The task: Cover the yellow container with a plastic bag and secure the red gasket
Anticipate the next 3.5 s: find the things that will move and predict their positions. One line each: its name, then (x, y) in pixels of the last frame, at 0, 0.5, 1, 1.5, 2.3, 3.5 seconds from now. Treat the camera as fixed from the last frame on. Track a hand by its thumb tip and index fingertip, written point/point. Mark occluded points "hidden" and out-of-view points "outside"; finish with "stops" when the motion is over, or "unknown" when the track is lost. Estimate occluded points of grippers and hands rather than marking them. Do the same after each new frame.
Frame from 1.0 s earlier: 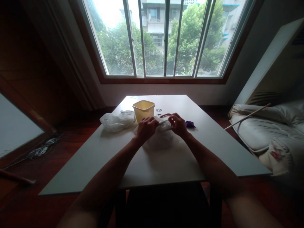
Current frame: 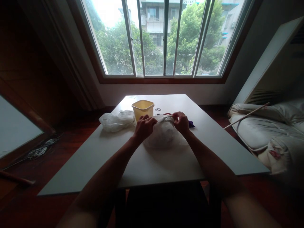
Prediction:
right hand: (173, 116)/(172, 117) (166, 120)/(165, 123) (174, 116)/(172, 116) (167, 121)/(166, 123) (163, 126)/(163, 126) (172, 117)/(172, 119)

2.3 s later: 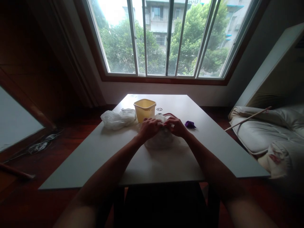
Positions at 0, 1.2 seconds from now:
left hand: (161, 125)/(161, 123) (155, 121)/(154, 123)
right hand: (165, 126)/(165, 125) (174, 117)/(173, 119)

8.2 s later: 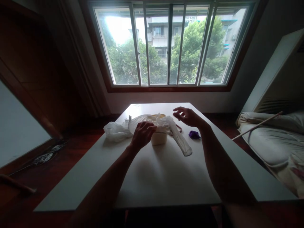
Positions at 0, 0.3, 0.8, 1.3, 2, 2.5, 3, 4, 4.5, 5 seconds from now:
white plastic bag: (162, 125) (164, 126) (166, 129) (161, 129) (159, 131) (160, 132) (158, 133) (159, 138) stops
red gasket ring: (179, 129) (179, 129) (179, 129) (179, 129) (179, 129) (179, 129) (179, 129) (160, 109) (154, 119) (155, 119)
left hand: (155, 130)/(156, 128) (154, 132)/(156, 132) (151, 127)/(150, 128) (153, 116)/(152, 116) (154, 118)/(151, 123) (152, 131)/(144, 119) (153, 142)/(148, 126) (142, 121)/(136, 108) (151, 127)/(148, 121) (151, 128)/(147, 121)
right hand: (174, 116)/(173, 113) (172, 117)/(171, 118) (182, 118)/(179, 116) (165, 114)/(165, 115) (163, 121)/(163, 121) (167, 136)/(165, 125) (164, 145)/(160, 132) (167, 115)/(164, 114) (160, 124)/(158, 124) (161, 117)/(158, 115)

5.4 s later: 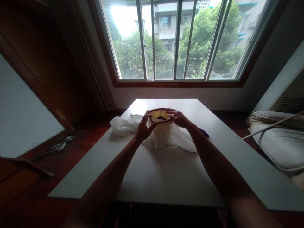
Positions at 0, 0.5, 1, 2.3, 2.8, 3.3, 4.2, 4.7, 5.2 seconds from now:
white plastic bag: (165, 136) (165, 136) (165, 136) (166, 134) (163, 119) (142, 111) stops
yellow container: (161, 127) (161, 127) (161, 127) (161, 126) (157, 113) (133, 108) (133, 112) stops
red gasket ring: (160, 115) (161, 116) (161, 116) (161, 116) (157, 104) (132, 101) (132, 105) stops
small crumpled purple item: (204, 132) (204, 132) (204, 132) (204, 132) (204, 132) (204, 132) (166, 129) (128, 125) (127, 128)
left hand: (156, 123)/(153, 118) (155, 120)/(153, 119) (160, 111)/(160, 109) (157, 133)/(152, 114) (159, 124)/(147, 106) (140, 111)/(136, 109) (165, 132)/(162, 124) (129, 126)/(127, 124) (161, 133)/(158, 135)
right hand: (168, 115)/(163, 112) (168, 117)/(164, 114) (164, 111)/(160, 107) (172, 119)/(169, 119) (176, 115)/(169, 114) (183, 123)/(182, 120) (166, 134)/(163, 127) (185, 133)/(182, 131) (181, 133)/(180, 134)

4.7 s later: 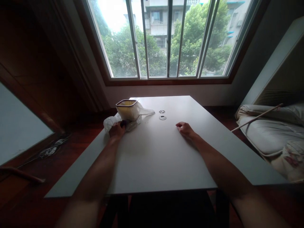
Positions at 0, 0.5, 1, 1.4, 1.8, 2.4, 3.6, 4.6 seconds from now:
white plastic bag: (135, 111) (135, 111) (135, 111) (135, 111) (135, 111) (138, 111) (168, 120) (167, 128)
yellow container: (128, 110) (128, 110) (128, 110) (128, 110) (128, 110) (129, 109) (162, 115) (162, 121)
red gasket ring: (126, 103) (126, 103) (126, 103) (126, 103) (126, 103) (128, 101) (162, 106) (162, 111)
left hand: (124, 125)/(122, 123) (156, 130)/(154, 132) (156, 132)/(154, 135) (156, 132)/(154, 135) (144, 114)/(143, 111) (136, 104)/(134, 107) (159, 113)/(160, 112) (156, 108)/(155, 103)
right hand: (179, 128)/(176, 127) (175, 129)/(175, 129) (172, 131)/(175, 134) (172, 132)/(176, 134) (173, 129)/(176, 132) (173, 131)/(174, 133) (179, 104)/(179, 105) (170, 111)/(169, 107)

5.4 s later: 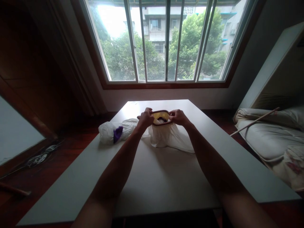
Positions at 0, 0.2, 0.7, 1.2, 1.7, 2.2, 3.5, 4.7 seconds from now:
red gasket ring: (161, 118) (161, 118) (162, 118) (161, 116) (162, 112) (166, 113) (207, 128) (209, 130)
left hand: (152, 117)/(153, 111) (153, 118)/(153, 112) (152, 116)/(154, 113) (151, 114)/(152, 111) (152, 109)/(152, 104) (153, 108)/(155, 106) (155, 119)/(150, 125) (150, 137)/(151, 127)
right hand: (170, 118)/(167, 117) (171, 117)/(168, 116) (171, 116)/(168, 115) (170, 115)/(169, 112) (172, 111)/(170, 106) (174, 103)/(173, 106) (197, 129)/(198, 128) (177, 128)/(173, 127)

